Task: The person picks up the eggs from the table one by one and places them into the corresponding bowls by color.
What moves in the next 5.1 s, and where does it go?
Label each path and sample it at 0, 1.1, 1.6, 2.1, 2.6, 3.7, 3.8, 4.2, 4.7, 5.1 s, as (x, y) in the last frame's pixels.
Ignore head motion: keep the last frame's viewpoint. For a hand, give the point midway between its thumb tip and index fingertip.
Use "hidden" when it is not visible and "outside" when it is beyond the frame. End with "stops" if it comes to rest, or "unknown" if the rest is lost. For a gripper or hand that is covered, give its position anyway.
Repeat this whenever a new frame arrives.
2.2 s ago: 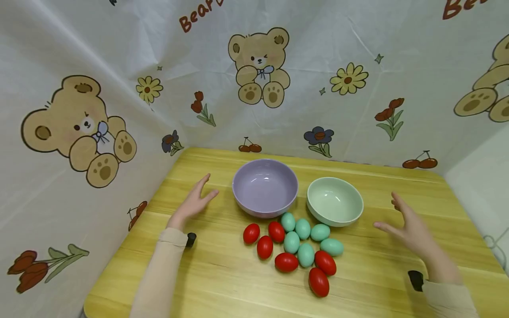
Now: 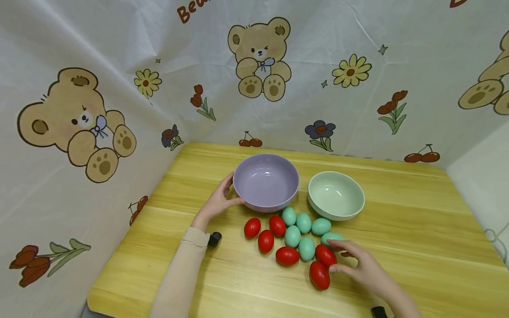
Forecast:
red egg: (326, 256) (326, 256) (327, 258) (329, 257) (335, 242) (302, 184) (298, 181) (279, 179) (266, 175) (268, 180)
right hand: (332, 257) (332, 262) (331, 260) (334, 258) (341, 243) (309, 182) (304, 180) (284, 176) (270, 173) (269, 179)

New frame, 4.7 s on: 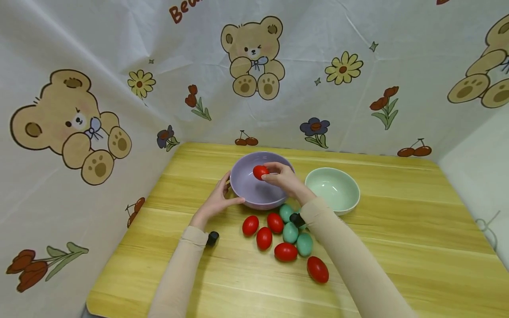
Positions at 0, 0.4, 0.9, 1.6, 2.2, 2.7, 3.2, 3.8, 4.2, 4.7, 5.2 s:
red egg: (262, 172) (262, 178) (262, 183) (265, 190) (267, 177) stops
right hand: (266, 171) (266, 177) (265, 182) (266, 179) (268, 168) (271, 158) (285, 183) (296, 218) (305, 242) (316, 252) (319, 257)

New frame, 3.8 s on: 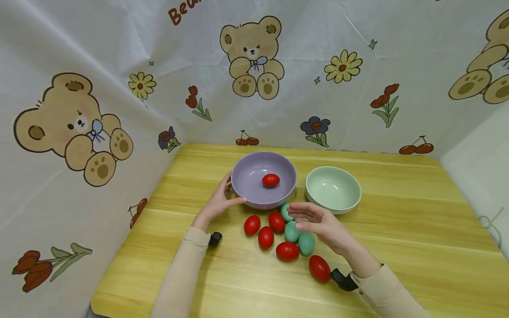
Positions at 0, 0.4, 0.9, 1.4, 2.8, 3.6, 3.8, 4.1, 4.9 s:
red egg: (320, 269) (320, 269) (320, 269) (320, 269) (321, 266) (322, 238) (319, 221) (311, 199) (284, 183)
right hand: (297, 217) (306, 241) (317, 251) (320, 256) (317, 265) (320, 237) (318, 220) (309, 199) (282, 181)

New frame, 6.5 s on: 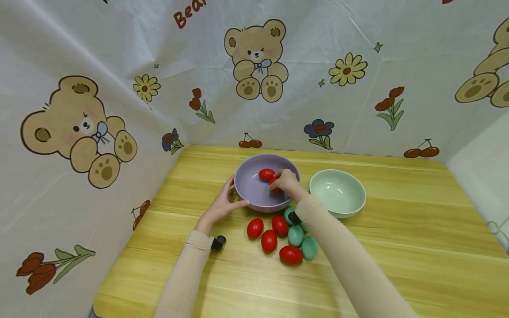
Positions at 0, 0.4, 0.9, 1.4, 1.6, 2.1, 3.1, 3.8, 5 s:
red egg: (275, 185) (276, 187) (276, 191) (264, 191) stops
right hand: (275, 183) (275, 187) (275, 180) (281, 168) (284, 166) (287, 173) (287, 240) (290, 252) (291, 256)

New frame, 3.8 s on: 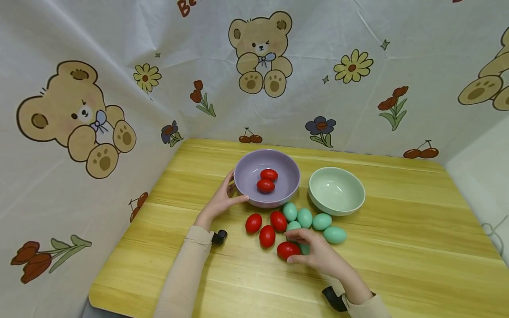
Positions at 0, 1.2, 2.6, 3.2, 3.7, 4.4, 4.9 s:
red egg: (289, 251) (288, 252) (301, 221) (305, 205) (295, 180) (282, 179) (280, 181)
mint green egg: (335, 235) (335, 235) (343, 256) stops
right hand: (290, 249) (290, 253) (306, 222) (310, 205) (300, 178) (285, 177) (283, 180)

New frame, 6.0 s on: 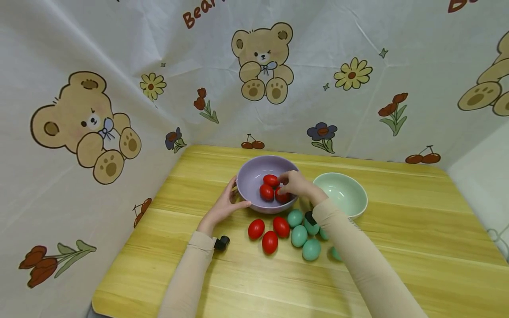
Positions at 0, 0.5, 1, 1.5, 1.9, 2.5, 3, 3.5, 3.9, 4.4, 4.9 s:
red egg: (270, 242) (270, 242) (270, 242) (270, 242) (270, 242) (270, 242) (270, 242) (270, 242) (269, 246) (271, 251) (271, 253)
right hand: (281, 187) (286, 176) (289, 178) (286, 191) (282, 207) (274, 230) (270, 237) (268, 241) (266, 246) (268, 250) (268, 251)

